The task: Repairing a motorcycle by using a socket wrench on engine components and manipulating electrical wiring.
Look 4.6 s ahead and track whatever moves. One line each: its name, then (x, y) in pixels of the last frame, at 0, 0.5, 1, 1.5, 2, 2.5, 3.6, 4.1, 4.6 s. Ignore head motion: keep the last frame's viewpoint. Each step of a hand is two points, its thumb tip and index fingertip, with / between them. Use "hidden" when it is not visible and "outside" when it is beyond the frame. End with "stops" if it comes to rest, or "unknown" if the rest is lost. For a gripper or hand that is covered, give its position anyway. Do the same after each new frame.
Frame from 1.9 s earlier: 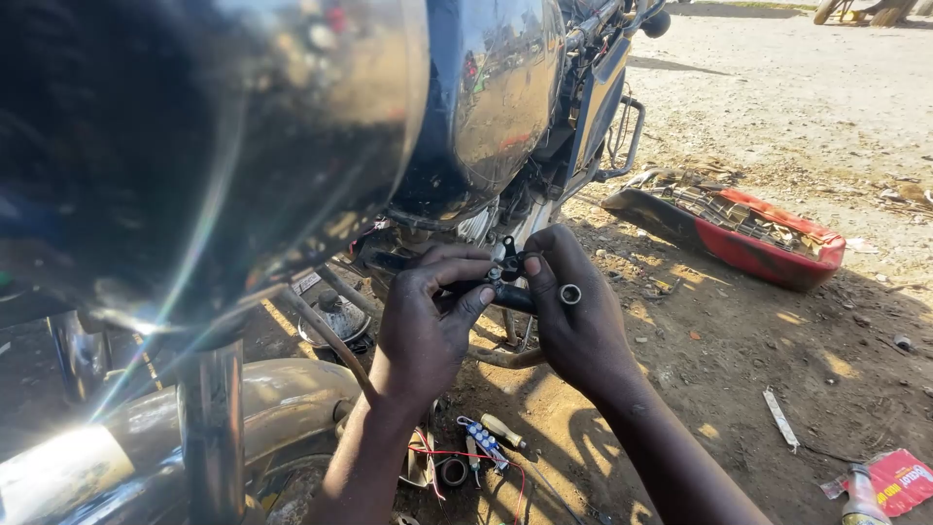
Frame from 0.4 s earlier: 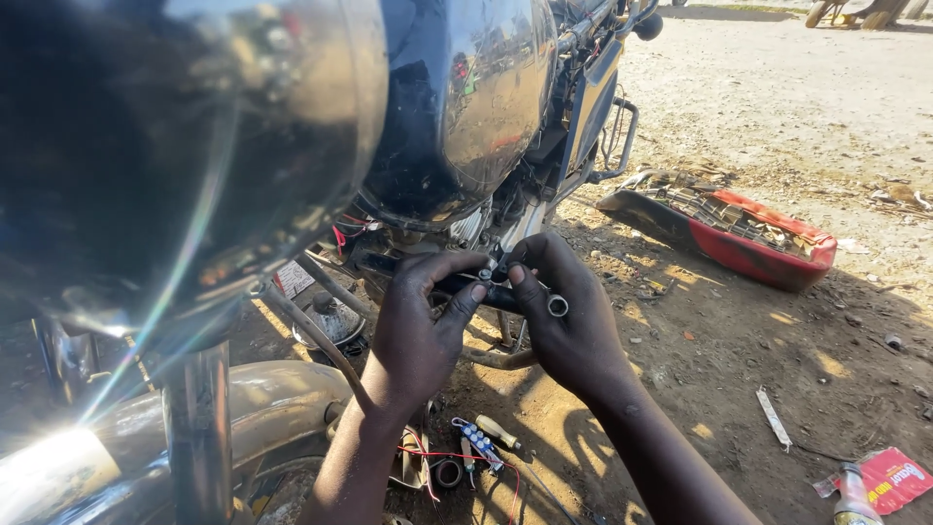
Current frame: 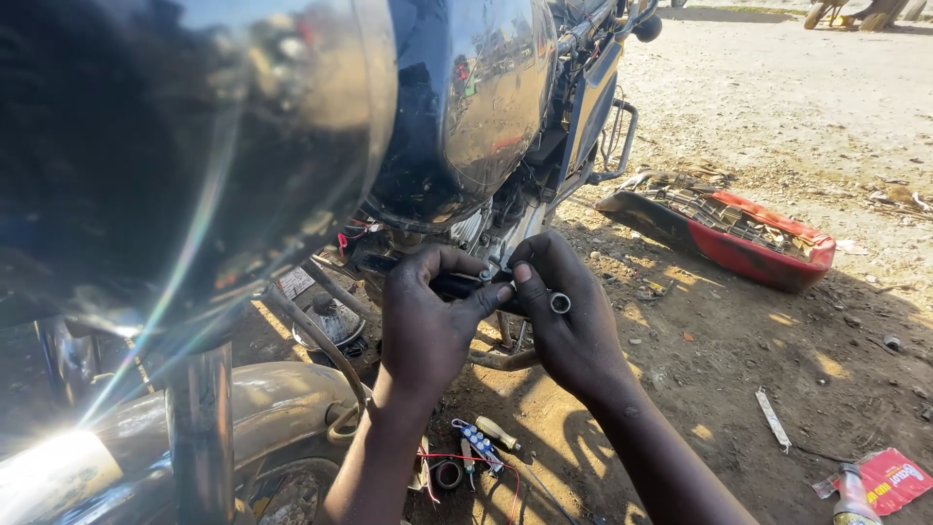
metal socket wrench: (554, 298) (555, 293) (553, 293) (551, 293) (552, 294) (552, 294) (553, 296) (546, 306) (525, 303)
small black mounting bracket: (503, 273) (502, 270) (503, 277) (500, 276) (501, 276) (502, 273) (501, 272) (489, 281) (477, 283)
small silver nut: (487, 274) (488, 273) (488, 276) (487, 277) (485, 273) (486, 271) (485, 271) (477, 275) (463, 272)
left hand: (512, 288)/(484, 270) (506, 278)/(488, 242) (489, 277)/(483, 268) (479, 278)/(496, 260) (505, 287)/(493, 269) (496, 278)/(487, 269) (499, 281)/(485, 265) (468, 261)/(477, 258) (453, 262)/(457, 263)
right hand: (527, 263)/(513, 264) (520, 264)/(514, 264) (523, 262)/(514, 263) (518, 266)/(510, 266) (520, 265)/(507, 263) (520, 265)/(510, 256) (521, 266)/(505, 258) (508, 265)/(484, 250) (483, 292)/(479, 274)

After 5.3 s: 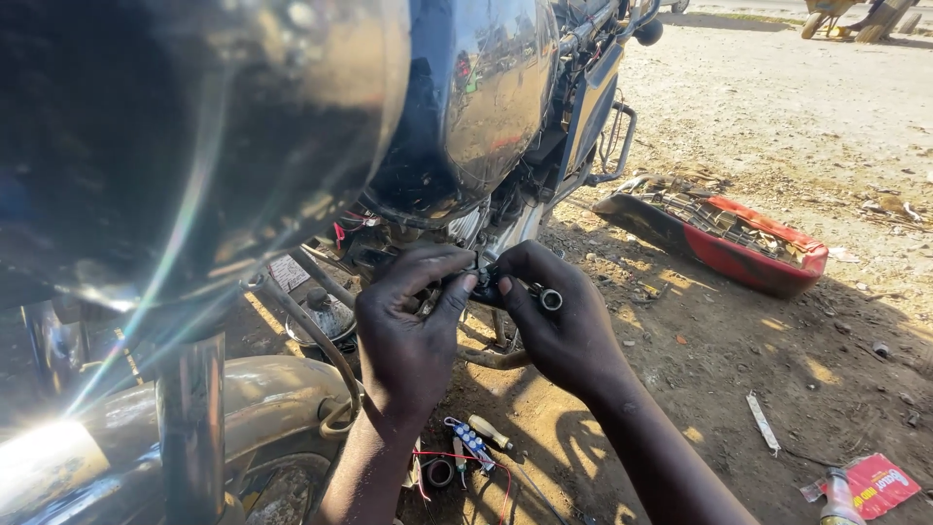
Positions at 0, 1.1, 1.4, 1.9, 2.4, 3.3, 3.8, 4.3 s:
small black mounting bracket: (488, 277) (478, 280) (477, 280) (473, 281) (475, 280) (483, 278) (506, 257) (527, 254)
left hand: (470, 270)/(477, 256) (455, 269)/(461, 264) (455, 270)/(457, 270) (456, 273)/(458, 274) (459, 273)/(462, 276) (434, 273)/(441, 267) (490, 442)/(496, 439) (454, 499)/(424, 502)
right hand: (503, 278)/(492, 276) (491, 283)/(476, 268) (489, 283)/(477, 263) (486, 281)/(477, 264) (486, 286)/(478, 273) (500, 273)/(482, 265) (525, 270)/(519, 261) (535, 268)/(538, 260)

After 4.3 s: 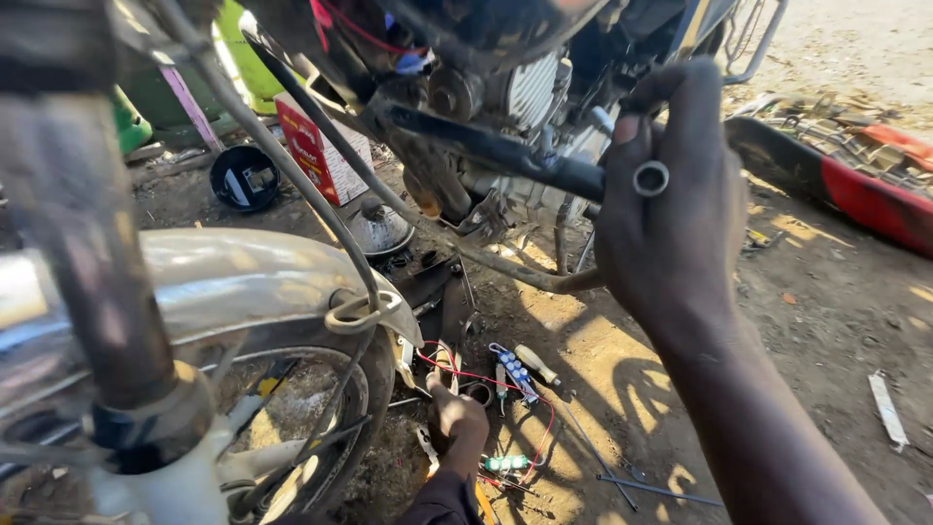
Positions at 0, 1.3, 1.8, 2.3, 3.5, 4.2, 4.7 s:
metal socket wrench: (636, 157) (652, 156) (664, 174) (667, 158) stops
small black mounting bracket: (630, 96) hidden (673, 113) (695, 71) stops
left hand: (492, 427)/(460, 424) (407, 396)/(413, 405) (485, 379)/(492, 393) (565, 151)/(563, 157) (557, 109)/(583, 106) (549, 77)/(581, 91) (552, 83)/(574, 98)
right hand: (640, 124)/(648, 107) (634, 153)/(640, 164) (668, 137)/(675, 125) (672, 121)/(675, 124) (690, 120)/(683, 102) (689, 120)/(679, 106) (686, 121)/(676, 109)

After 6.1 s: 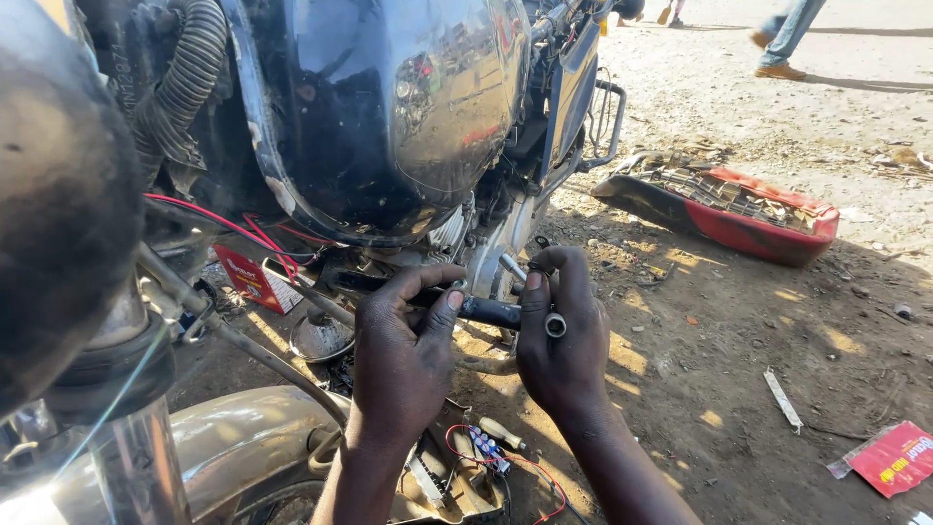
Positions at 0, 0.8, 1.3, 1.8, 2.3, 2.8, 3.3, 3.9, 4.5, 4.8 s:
left hand: (455, 293)/(470, 276) (459, 281)/(471, 274) (460, 287)/(461, 281) (445, 287)/(454, 276) (440, 285)/(427, 257) (465, 290)/(450, 267) (446, 292)/(459, 268) (474, 302)/(443, 251) (436, 288)/(445, 262) (466, 296)/(476, 288)

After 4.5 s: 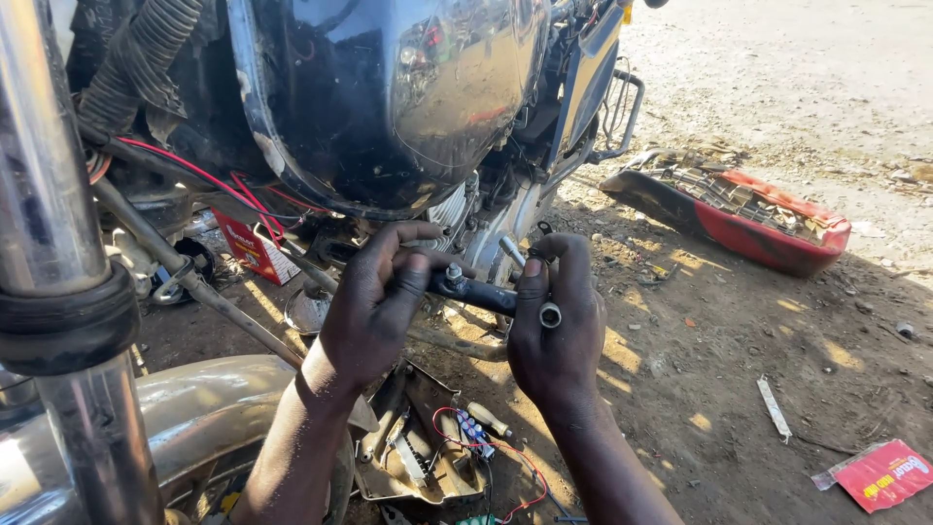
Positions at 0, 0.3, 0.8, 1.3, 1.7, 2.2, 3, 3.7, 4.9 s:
metal socket wrench: (536, 292) (537, 295) (536, 294) (537, 293) (536, 294) (538, 295) (539, 295) (537, 295) (544, 272)
small black mounting bracket: (544, 233) (546, 238) (546, 235) (546, 234) (545, 234) (547, 234) (549, 235) (548, 235) (525, 222)
left hand: (429, 264)/(441, 238) (458, 273)/(470, 266) (459, 275)/(466, 261) (454, 266)/(468, 265) (468, 266)/(460, 266) (462, 263)/(471, 263) (458, 266)/(467, 268) (448, 275)/(450, 263) (451, 283)/(455, 263)
right hand: (546, 265)/(540, 256) (550, 266)/(540, 257) (547, 265)/(540, 256) (548, 266)/(542, 256) (543, 266)/(540, 259) (550, 267)/(542, 258) (550, 266)/(542, 257) (549, 266)/(541, 255) (528, 247)/(512, 238)

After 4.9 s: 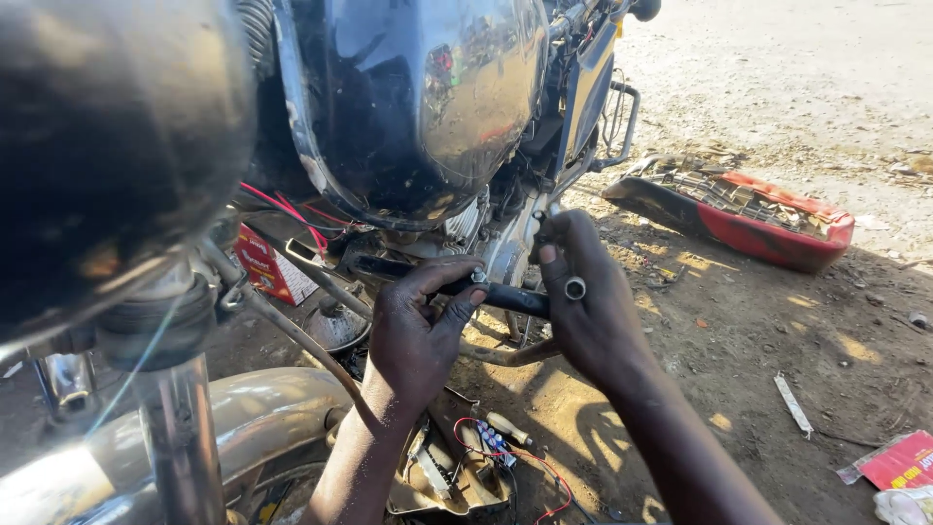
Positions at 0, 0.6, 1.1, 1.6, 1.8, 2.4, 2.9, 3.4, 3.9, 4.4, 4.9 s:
metal socket wrench: (564, 271) (521, 261) (522, 261) (510, 274) stops
small black mounting bracket: (544, 226) (473, 254) (481, 267) (477, 277) (474, 277) (474, 271) (475, 276) (480, 273) (481, 275) (478, 272) (473, 274)
small silver nut: hidden hidden hidden hidden hidden (429, 317) (460, 266) (478, 267) (473, 271) (468, 274) (464, 277)
left hand: (479, 285)/(480, 267) (482, 279)/(475, 257) (481, 283)/(474, 254) (461, 269)/(470, 255) (392, 302)/(409, 300) (420, 353)/(423, 329) (456, 270)/(459, 262) (473, 263)/(473, 255) (471, 271)/(481, 260) (469, 275)/(471, 251) (463, 284)/(457, 236)
right hand: (548, 248)/(532, 241) (484, 245)/(467, 263) (488, 255)/(472, 264) (482, 277)/(473, 266) (483, 277)/(477, 267) (487, 276)/(479, 269) (481, 276)/(476, 270) (476, 267)/(471, 261) stops

